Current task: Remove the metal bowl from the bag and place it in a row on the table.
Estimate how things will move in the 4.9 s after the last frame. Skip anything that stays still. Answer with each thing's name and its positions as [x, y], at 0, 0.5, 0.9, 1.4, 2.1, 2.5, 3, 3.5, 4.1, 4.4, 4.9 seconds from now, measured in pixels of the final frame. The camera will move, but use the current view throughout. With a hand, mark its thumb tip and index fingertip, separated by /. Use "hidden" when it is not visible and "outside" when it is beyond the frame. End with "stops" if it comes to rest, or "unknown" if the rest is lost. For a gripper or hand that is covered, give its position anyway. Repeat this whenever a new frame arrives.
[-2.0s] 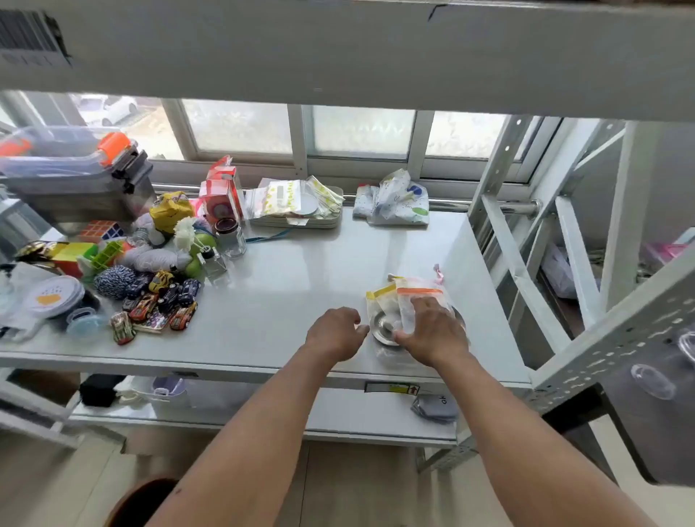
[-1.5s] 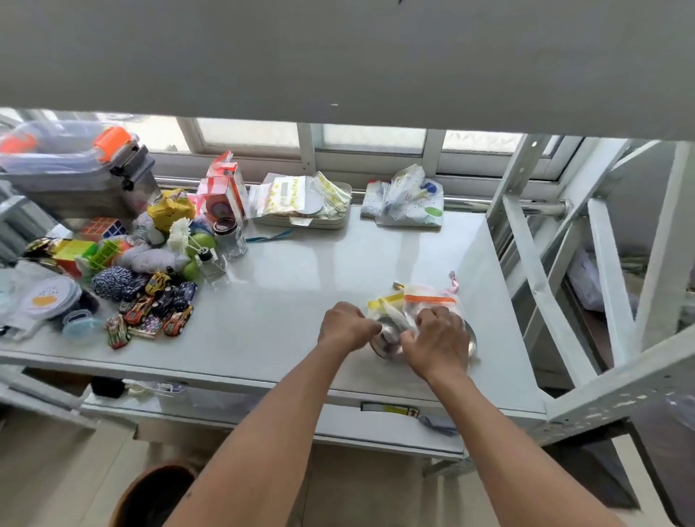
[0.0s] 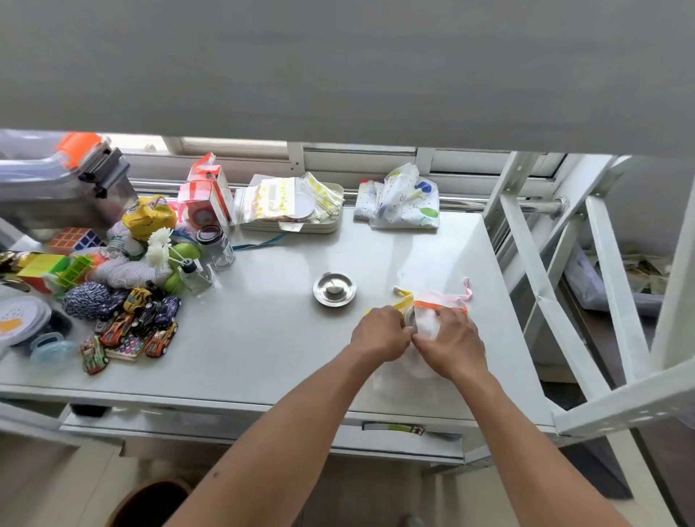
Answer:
medium steel bowl: [410, 319] [412, 317] [330, 331] [333, 337] [345, 329] [339, 314] [329, 319] stops
large steel bowl: hidden hidden hidden hidden hidden hidden [462, 344] [461, 345] [347, 357] [324, 365] [324, 360]
clear bag with orange top: [432, 324] [442, 326] [431, 335] [429, 333] [432, 325] [434, 327] [475, 320] [479, 324] [448, 325] [431, 336] [442, 339]
clear bag with yellow top: [400, 364] [400, 364] [400, 364] [400, 364] [400, 364] [400, 364] [400, 364] [400, 364] [400, 364] [400, 364] [410, 342]
left hand: [409, 328]/[402, 335] [403, 318]/[387, 324] [310, 333]/[301, 337] [361, 294]/[327, 275] [367, 336]/[324, 317] [363, 322]/[312, 304] [455, 340]/[437, 343] [447, 340]/[442, 346] [327, 346]/[324, 343] [303, 357]/[301, 357] [407, 363]/[387, 342]
right hand: [413, 333]/[434, 314] [442, 325]/[444, 310] [436, 324]/[445, 317] [435, 326]/[446, 321] [435, 323]/[445, 316] [436, 326]/[445, 320] [481, 311]/[479, 317] [483, 307]/[486, 317] [458, 290]/[454, 314] [439, 311]/[443, 318] [449, 333]/[452, 338]

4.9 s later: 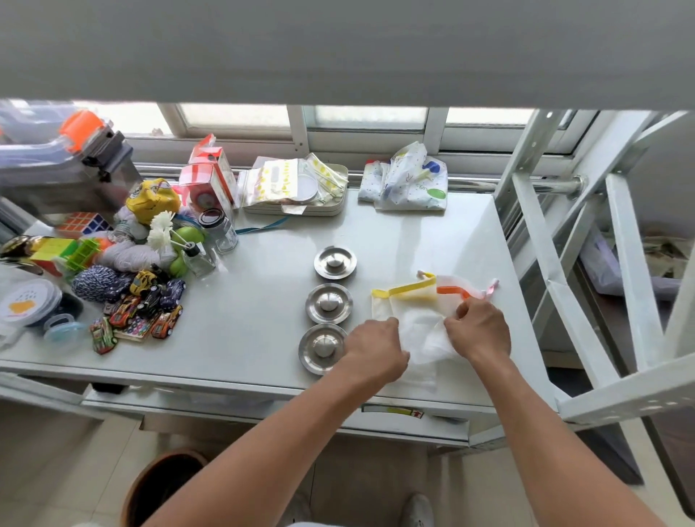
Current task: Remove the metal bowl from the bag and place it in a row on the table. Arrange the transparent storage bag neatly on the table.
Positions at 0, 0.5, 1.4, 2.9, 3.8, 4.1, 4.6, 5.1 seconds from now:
clear bag with orange top: [443, 324] [475, 323] [475, 353] [475, 353] [485, 354] [445, 335] [408, 343] [410, 344]
clear bag with pink top: [467, 286] [467, 286] hidden hidden [482, 308] [493, 346] [483, 352] [468, 354]
clear bag with yellow top: [406, 326] [428, 327] [401, 277] [396, 262] stops
clear bag with yellow top: hidden [445, 308] [447, 276] [451, 272] [456, 270] stops
left hand: [407, 347]/[388, 326] [410, 323]/[404, 320] [397, 283]/[391, 271] [416, 306]/[410, 278] [455, 337]/[448, 341] [420, 319]/[415, 326] [430, 376]/[430, 338] [431, 371]/[422, 331]
right hand: [452, 317]/[455, 322] [484, 317]/[486, 325] [454, 279]/[463, 287] [476, 283]/[479, 269] [514, 287]/[520, 282] [511, 296]/[516, 298] [489, 326]/[513, 309] [475, 326]/[500, 313]

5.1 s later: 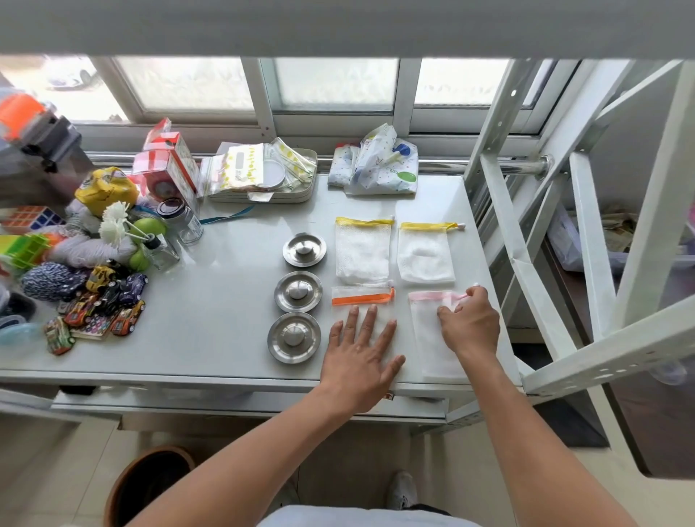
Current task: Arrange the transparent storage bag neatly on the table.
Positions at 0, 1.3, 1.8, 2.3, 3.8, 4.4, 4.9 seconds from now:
left hand: [400, 354]/[392, 314] [401, 345]/[388, 310] [374, 281]/[351, 278] [384, 325]/[376, 296] [380, 272]/[376, 260] [370, 288]/[363, 286] [374, 288]/[371, 289]
right hand: [443, 307]/[467, 293] [413, 277]/[415, 272] [430, 288]/[437, 276] [462, 292]/[477, 289] [426, 279]/[426, 256] [437, 278]/[436, 260] [405, 297]/[387, 276]

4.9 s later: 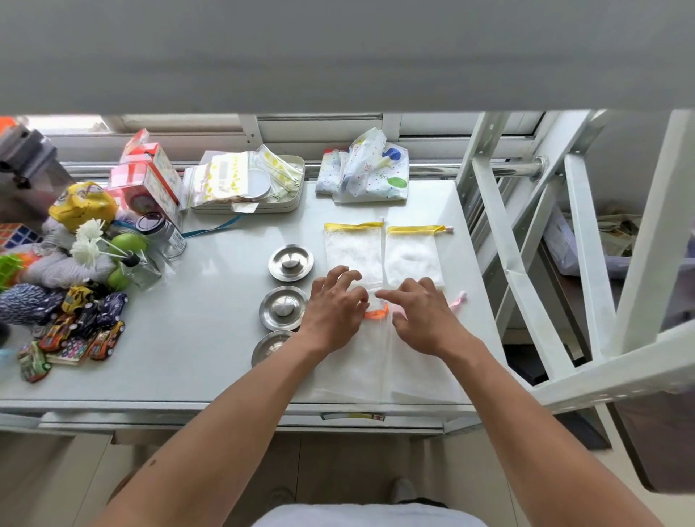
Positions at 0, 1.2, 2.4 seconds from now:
clear bag with pink top: [419, 364] [421, 347] [419, 350]
left hand: [363, 303]/[360, 304] [388, 356]/[373, 319] [318, 358]/[265, 326]
right hand: [395, 312]/[376, 290] [420, 340]/[434, 312] [425, 336]/[440, 312]

